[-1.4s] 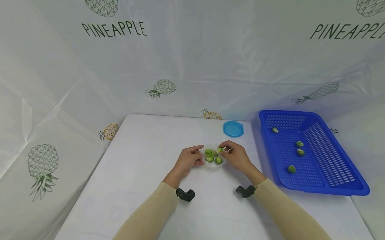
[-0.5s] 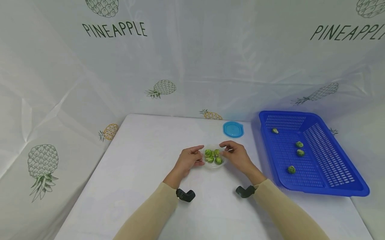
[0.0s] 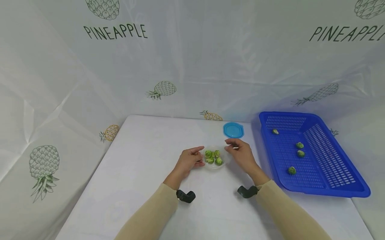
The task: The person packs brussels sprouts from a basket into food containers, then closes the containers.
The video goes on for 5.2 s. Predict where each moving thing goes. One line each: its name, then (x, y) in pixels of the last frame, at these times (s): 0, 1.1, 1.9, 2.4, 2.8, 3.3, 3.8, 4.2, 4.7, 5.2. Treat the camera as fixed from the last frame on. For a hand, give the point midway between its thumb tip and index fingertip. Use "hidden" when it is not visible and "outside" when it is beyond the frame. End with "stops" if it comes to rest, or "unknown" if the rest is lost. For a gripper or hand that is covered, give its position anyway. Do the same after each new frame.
right hand: (228, 145) (271, 122) (282, 122) (281, 127) (280, 131) (280, 134) stops

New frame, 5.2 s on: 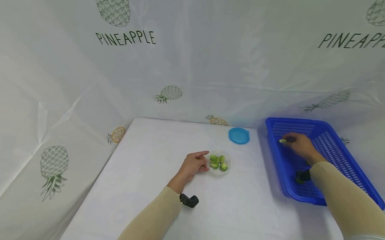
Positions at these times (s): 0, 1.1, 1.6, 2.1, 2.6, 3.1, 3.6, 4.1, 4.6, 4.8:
small pale brussels sprout: (282, 141) (285, 136) (282, 134) (278, 134) (272, 136) (264, 139) (251, 147) (237, 154) (225, 158) (223, 159)
right hand: (287, 142) (289, 137) (286, 134) (283, 134) (277, 136) (269, 140) (256, 148) (240, 156) (228, 159) (225, 160)

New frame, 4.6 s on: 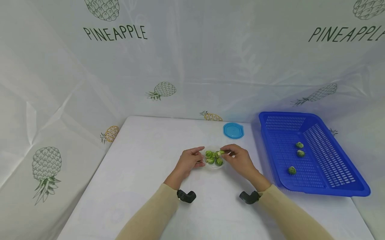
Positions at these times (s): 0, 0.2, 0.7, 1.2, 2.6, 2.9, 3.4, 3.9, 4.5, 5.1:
small pale brussels sprout: (220, 153) (218, 153) (217, 154) (212, 167) stops
green brussels sprout: (300, 145) (300, 145) (300, 145) (300, 145) (300, 145) (300, 145) (300, 145) (300, 145) (300, 145) (291, 142)
right hand: (223, 154) (220, 155) (220, 155) (220, 154) (246, 138) (262, 132) (289, 127) (299, 132) (302, 141) (299, 142)

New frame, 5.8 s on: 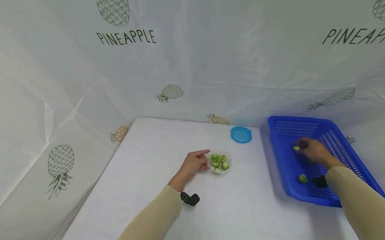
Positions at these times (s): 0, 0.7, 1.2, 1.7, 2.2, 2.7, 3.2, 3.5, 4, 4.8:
green brussels sprout: (297, 148) (295, 144) (295, 142) (294, 142) (293, 141) (292, 138) (290, 136) (286, 136) (276, 138) (260, 140)
right hand: (302, 150) (301, 144) (300, 142) (298, 141) (298, 140) (297, 139) (295, 137) (291, 137) (282, 139) (265, 141)

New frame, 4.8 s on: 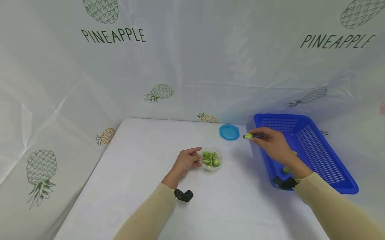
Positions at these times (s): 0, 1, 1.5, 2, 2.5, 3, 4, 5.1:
green brussels sprout: (248, 136) (215, 154) (209, 157) (207, 159) (206, 161) stops
right hand: (253, 138) (217, 155) (211, 160) (209, 161) (209, 161) (211, 158) (232, 150) (281, 136)

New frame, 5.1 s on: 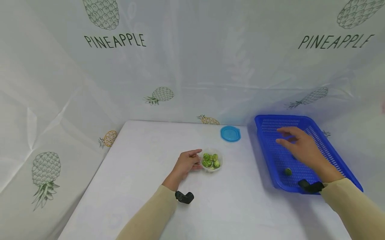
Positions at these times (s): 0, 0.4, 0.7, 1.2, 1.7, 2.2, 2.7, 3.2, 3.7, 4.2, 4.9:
round green brussels sprout: (296, 155) (296, 155) (296, 155) (296, 155) (296, 155) (294, 155) (292, 152) (289, 148) (285, 142) (283, 139) (275, 133)
right hand: (282, 136) (292, 138) (298, 142) (298, 150) (298, 154) (299, 156) (296, 155) (293, 151) (290, 143) (287, 139) (281, 134)

